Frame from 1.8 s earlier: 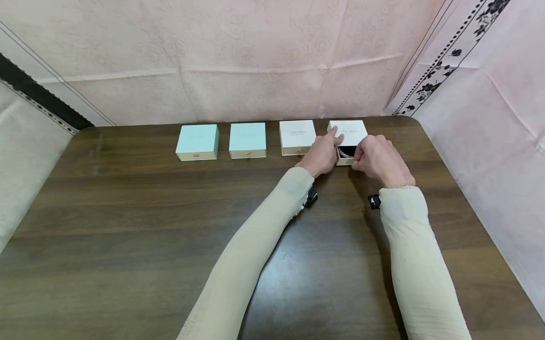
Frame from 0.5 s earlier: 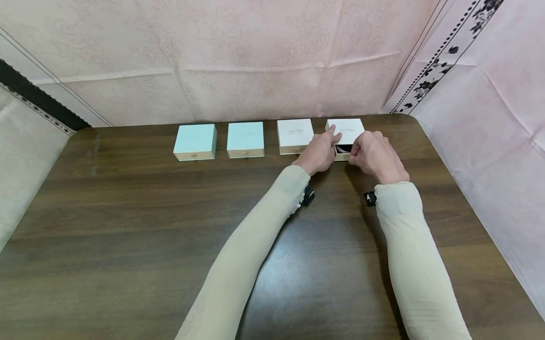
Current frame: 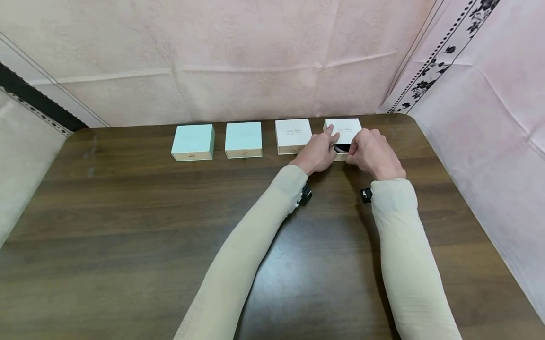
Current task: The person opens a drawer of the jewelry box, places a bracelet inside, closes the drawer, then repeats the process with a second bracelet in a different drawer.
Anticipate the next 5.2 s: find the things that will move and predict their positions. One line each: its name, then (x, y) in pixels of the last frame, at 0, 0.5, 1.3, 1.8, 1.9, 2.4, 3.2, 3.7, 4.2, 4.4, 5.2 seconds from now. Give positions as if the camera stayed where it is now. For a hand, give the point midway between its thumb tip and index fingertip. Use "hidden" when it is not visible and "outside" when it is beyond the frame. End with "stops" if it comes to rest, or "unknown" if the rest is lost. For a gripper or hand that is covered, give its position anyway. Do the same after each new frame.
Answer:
right hand: (350, 159) (350, 158) (350, 157) (349, 156) (349, 156) (350, 155) (348, 152) (349, 150) (348, 149) (346, 148) (342, 147)

